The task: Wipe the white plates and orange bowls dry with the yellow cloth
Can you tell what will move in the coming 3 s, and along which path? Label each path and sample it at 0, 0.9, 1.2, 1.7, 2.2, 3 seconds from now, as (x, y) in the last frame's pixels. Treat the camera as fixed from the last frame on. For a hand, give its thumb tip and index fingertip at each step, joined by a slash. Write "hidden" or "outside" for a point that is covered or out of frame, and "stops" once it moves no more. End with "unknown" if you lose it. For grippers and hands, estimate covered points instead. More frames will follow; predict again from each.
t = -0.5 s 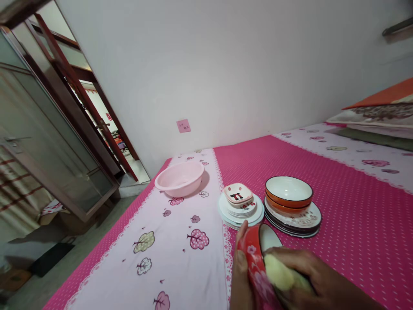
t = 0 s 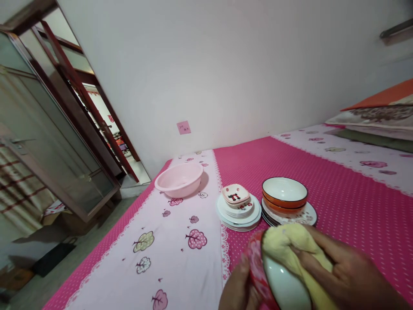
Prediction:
red floral bowl with white interior: (277, 276) (269, 262) (267, 258) (266, 259) (250, 248) (253, 248)
yellow cloth: (297, 252) (296, 264) (320, 252) (285, 268) (270, 269) (272, 262)
right hand: (296, 245)/(282, 236) (288, 232)/(283, 242) (313, 215)/(304, 223) (266, 252)/(270, 261) (261, 260)/(254, 258) (257, 259)/(255, 261)

